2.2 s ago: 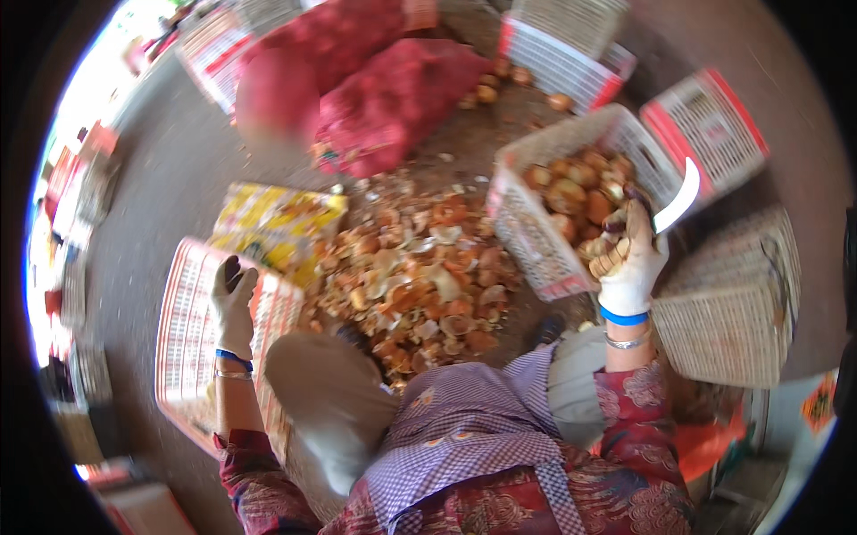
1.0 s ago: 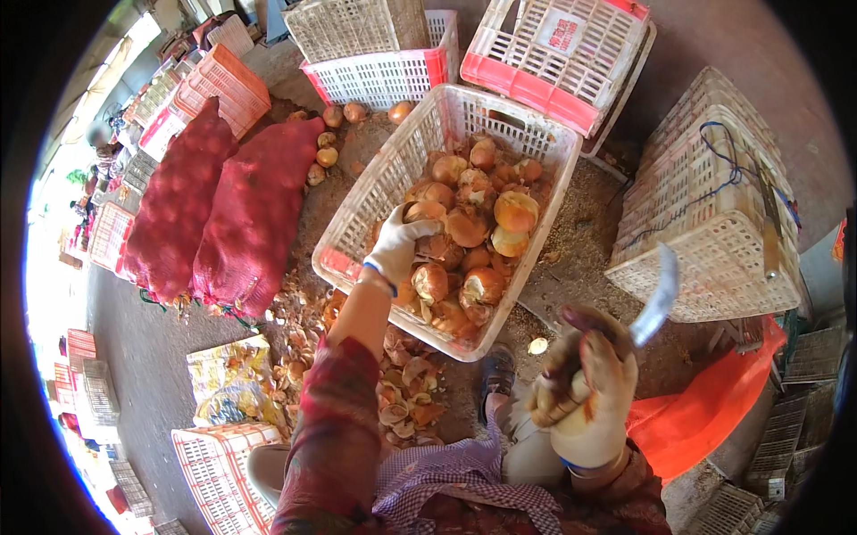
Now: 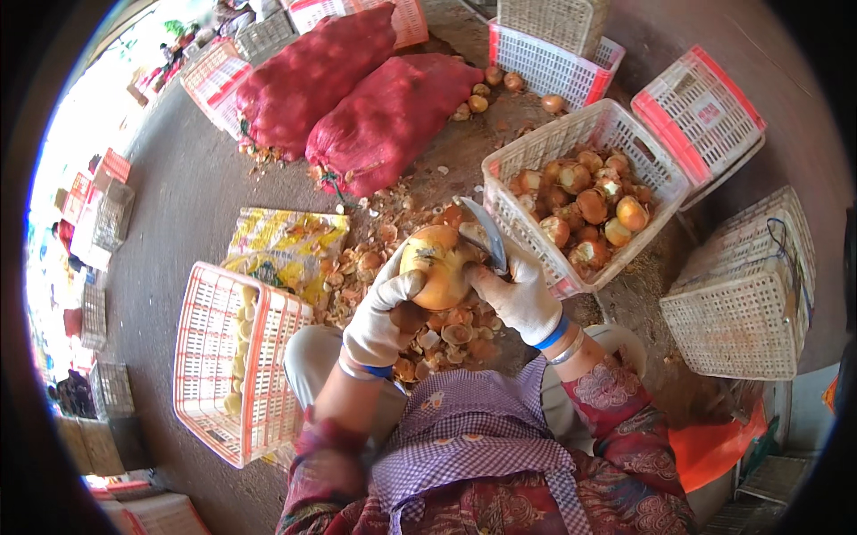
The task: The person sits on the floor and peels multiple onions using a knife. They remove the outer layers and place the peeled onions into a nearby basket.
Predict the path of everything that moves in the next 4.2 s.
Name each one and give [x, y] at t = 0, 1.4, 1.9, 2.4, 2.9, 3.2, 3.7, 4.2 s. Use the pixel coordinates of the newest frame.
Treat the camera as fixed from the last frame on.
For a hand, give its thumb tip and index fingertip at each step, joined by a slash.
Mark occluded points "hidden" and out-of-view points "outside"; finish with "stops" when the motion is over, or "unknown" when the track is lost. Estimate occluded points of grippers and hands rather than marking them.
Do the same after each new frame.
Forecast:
curved knife: [493, 243] [414, 291] [416, 287] [425, 276] [444, 265] [441, 264] [467, 230] [458, 231]
large yellow onion: [437, 266] [370, 271] [374, 271] [382, 275] [394, 288] [396, 291] [411, 290] [408, 298]
left hand: [418, 275]/[446, 232] [391, 297]/[360, 245] [397, 296]/[363, 247] [409, 301]/[359, 251] [408, 321]/[394, 254] [410, 320]/[394, 261] [421, 338]/[394, 259] [403, 294]/[417, 261]
right hand: [471, 275]/[462, 232] [438, 301]/[420, 267] [440, 299]/[422, 263] [433, 291]/[424, 264] [439, 285]/[431, 267] [426, 290]/[425, 252] [441, 262]/[436, 252] [425, 273]/[424, 270]

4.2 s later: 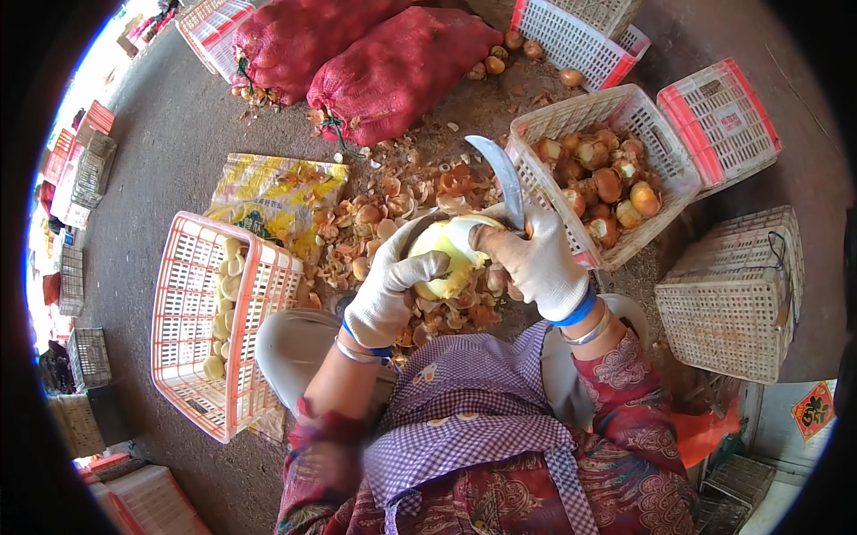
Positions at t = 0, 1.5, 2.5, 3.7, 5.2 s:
curved knife: [510, 191] [461, 266] [500, 271] [465, 248] [483, 264]
large yellow onion: [443, 261] [402, 253] [421, 287] [435, 292] [419, 276]
left hand: [444, 256]/[450, 219] [400, 268]/[383, 211] [410, 320]/[418, 234] [435, 320]/[430, 243] [433, 308]/[406, 222]
right hand: [471, 234]/[464, 230] [481, 282]/[479, 250] [501, 304]/[486, 314] [466, 277]/[456, 265] [496, 278]/[492, 253]

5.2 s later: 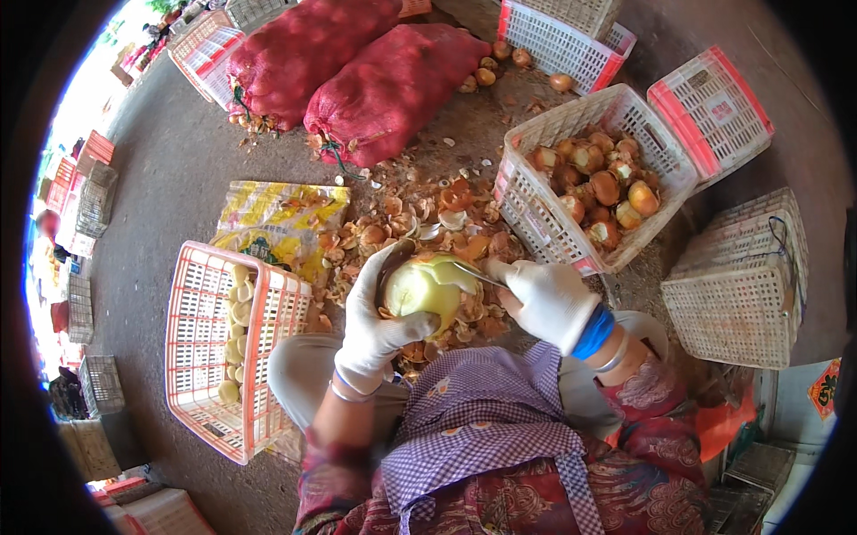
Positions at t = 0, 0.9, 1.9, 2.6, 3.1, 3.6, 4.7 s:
curved knife: [485, 278] [494, 264] [466, 242] [509, 221] [556, 178] [459, 274] [485, 255]
large yellow onion: [423, 294] [437, 302] [448, 280] [447, 292] [446, 317] [442, 309] [423, 282]
left hand: [438, 324]/[407, 243] [434, 323]/[429, 255] [465, 304]/[433, 239] [468, 321]/[434, 242] [446, 346]/[439, 268] [456, 329]/[436, 261] [423, 293]/[412, 244]
right hand: [498, 290]/[492, 266] [479, 299]/[476, 263] [489, 264]/[484, 243] [505, 257]/[496, 253] [539, 211]/[541, 205] [457, 296]/[458, 270] [485, 267]/[489, 234]

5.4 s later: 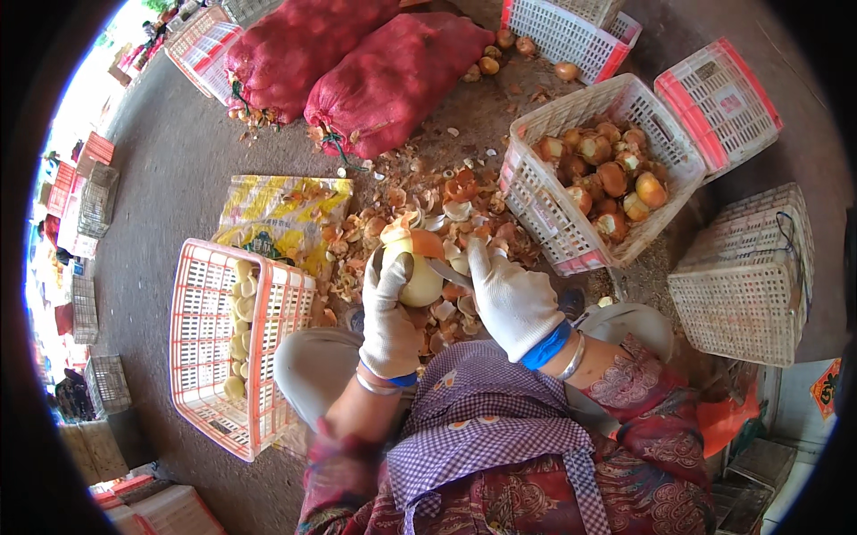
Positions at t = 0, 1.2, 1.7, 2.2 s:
curved knife: [457, 278] [470, 266] [513, 226] [468, 235]
large yellow onion: [412, 267] [423, 281] [424, 288] [432, 272]
left hand: [399, 261]/[413, 239] [424, 273]/[417, 241] [386, 281]/[415, 246] [383, 250]/[444, 241]
right hand: [481, 287]/[478, 239] [474, 282]/[465, 265] [506, 248]/[502, 257] [459, 255]/[448, 243]

